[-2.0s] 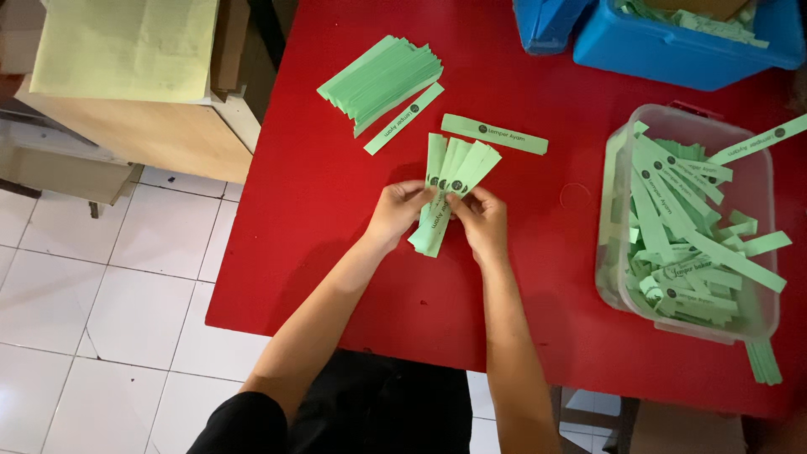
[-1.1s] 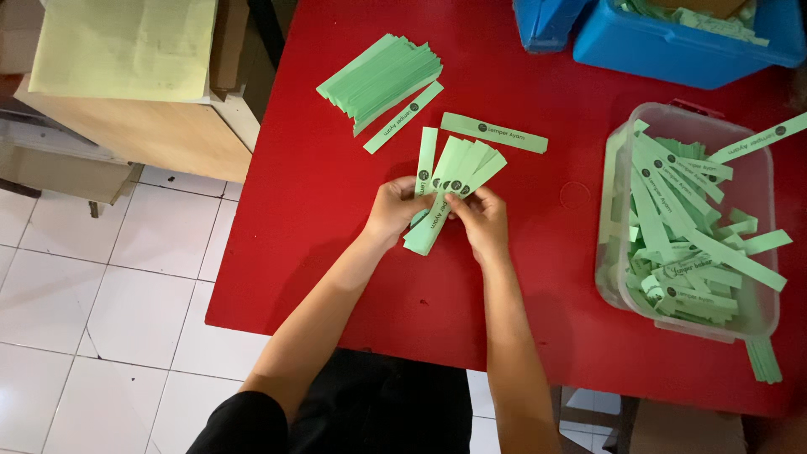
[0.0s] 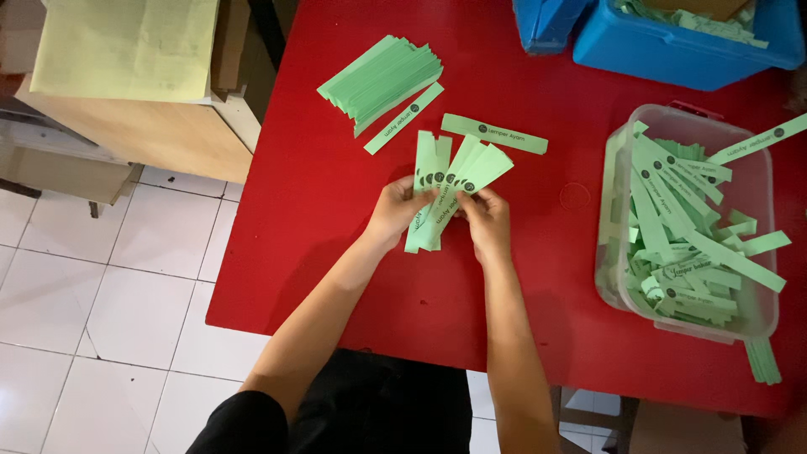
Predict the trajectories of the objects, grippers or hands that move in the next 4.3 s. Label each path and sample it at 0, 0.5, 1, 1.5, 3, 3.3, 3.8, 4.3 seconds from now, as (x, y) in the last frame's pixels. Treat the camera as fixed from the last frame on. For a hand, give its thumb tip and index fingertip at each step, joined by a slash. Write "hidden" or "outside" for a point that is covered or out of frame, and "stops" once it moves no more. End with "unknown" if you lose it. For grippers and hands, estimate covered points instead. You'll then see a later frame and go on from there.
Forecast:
bundle of green paper labels: (444, 192) (442, 191) (441, 191) (437, 192) (435, 192) (427, 199) (400, 180) (432, 177)
left hand: (445, 189)/(442, 183) (443, 194)/(438, 185) (444, 192)/(437, 181) (444, 194)/(442, 186) (436, 186)/(437, 185) (443, 196)/(450, 200) (401, 165)/(408, 167) (398, 171)/(396, 144)
right hand: (452, 193)/(457, 182) (449, 190)/(460, 173) (453, 192)/(463, 178) (455, 194)/(462, 183) (447, 191)/(454, 179) (434, 204)/(438, 171) (411, 211)/(432, 172) (479, 192)/(469, 180)

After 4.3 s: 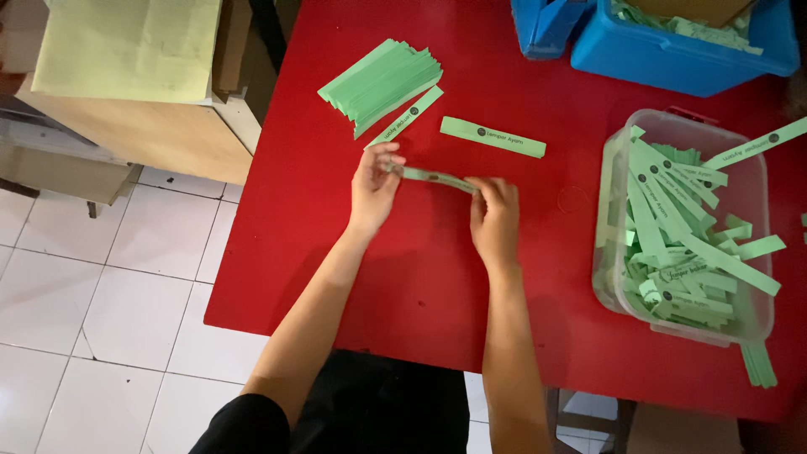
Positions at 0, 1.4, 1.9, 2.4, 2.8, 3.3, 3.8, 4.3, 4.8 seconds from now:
bundle of green paper labels: (431, 178) (440, 186) (442, 173) (439, 181) (439, 180) (444, 173) (494, 130) stops
left hand: (398, 172)/(396, 145) (400, 187)/(410, 178) (399, 185)/(412, 180) (392, 182)/(402, 178) (390, 183)/(397, 177) (397, 173)/(397, 163) (444, 119)/(450, 111) (472, 146)/(477, 108) (455, 136)/(466, 122)
right hand: (477, 193)/(468, 181) (483, 197)/(475, 178) (487, 196)/(479, 182) (490, 198)/(481, 182) (488, 197)/(482, 180) (499, 189)/(495, 175) (547, 138)/(541, 127) (533, 149)/(530, 129) (527, 157)/(524, 134)

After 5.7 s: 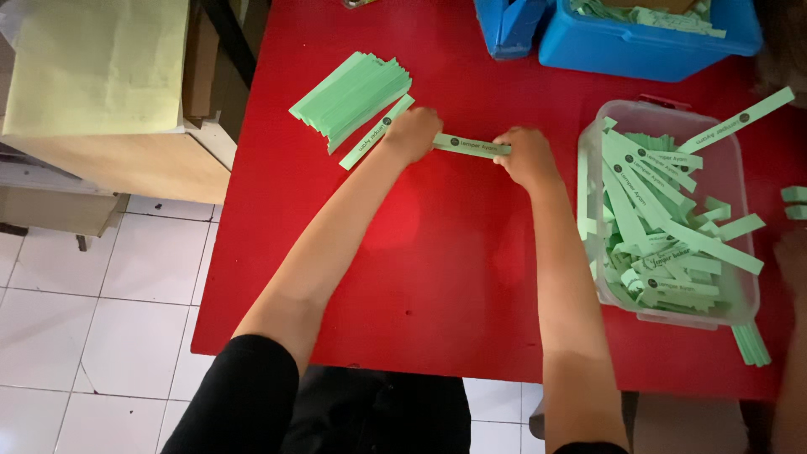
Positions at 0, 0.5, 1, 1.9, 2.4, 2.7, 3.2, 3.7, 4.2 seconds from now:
bundle of green paper labels: (467, 145) (469, 164) (467, 168) (461, 163) stops
stack of green paper labels: (467, 148) (468, 169) (467, 173) hidden hidden hidden hidden hidden hidden
bunch of green printed paper strips: (376, 131) (376, 131) (376, 131) (376, 131) (346, 133) (349, 134) (341, 137) (335, 124) (331, 118)
left hand: (428, 148)/(429, 132) (426, 162)/(427, 150) (431, 170)/(433, 152) (321, 154)/(310, 147) (329, 164)/(307, 132) (331, 158)/(320, 141) (327, 161)/(321, 147) (324, 139)/(317, 142) (322, 140)/(312, 126)
right hand: (497, 163)/(494, 145) (501, 178)/(497, 163) (494, 183)/(493, 163) (369, 165)/(362, 154) (364, 139)/(358, 126) (368, 138)/(363, 130) (366, 145)/(364, 132) (357, 137)/(352, 119) (351, 122)/(345, 116)

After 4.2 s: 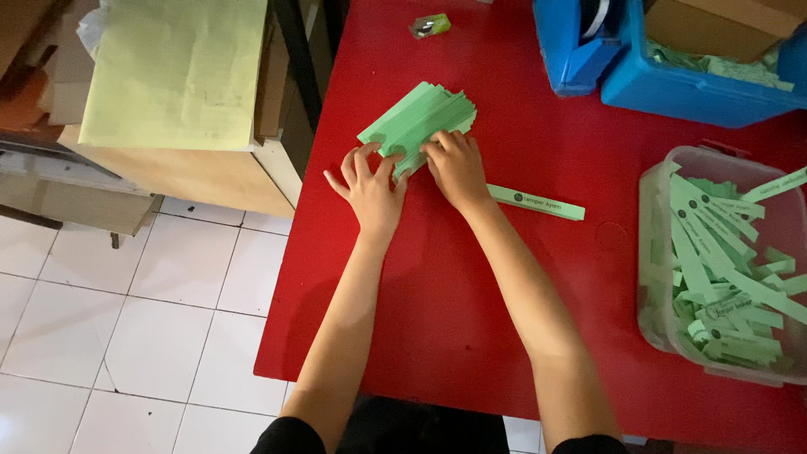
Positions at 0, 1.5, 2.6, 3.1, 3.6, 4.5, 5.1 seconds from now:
bunch of green printed paper strips: (422, 158) (461, 157) (471, 228) (491, 238) stops
left hand: (406, 176)/(399, 162) (424, 196)/(413, 159) (479, 240)/(486, 227) (501, 255)/(506, 240) (497, 255)/(502, 243) stops
right hand: (430, 158)/(425, 152) (469, 149)/(463, 146) (521, 245)/(517, 237) (497, 248)/(509, 243) (496, 248)/(509, 240) (513, 246)/(516, 244) (505, 248)/(508, 245)

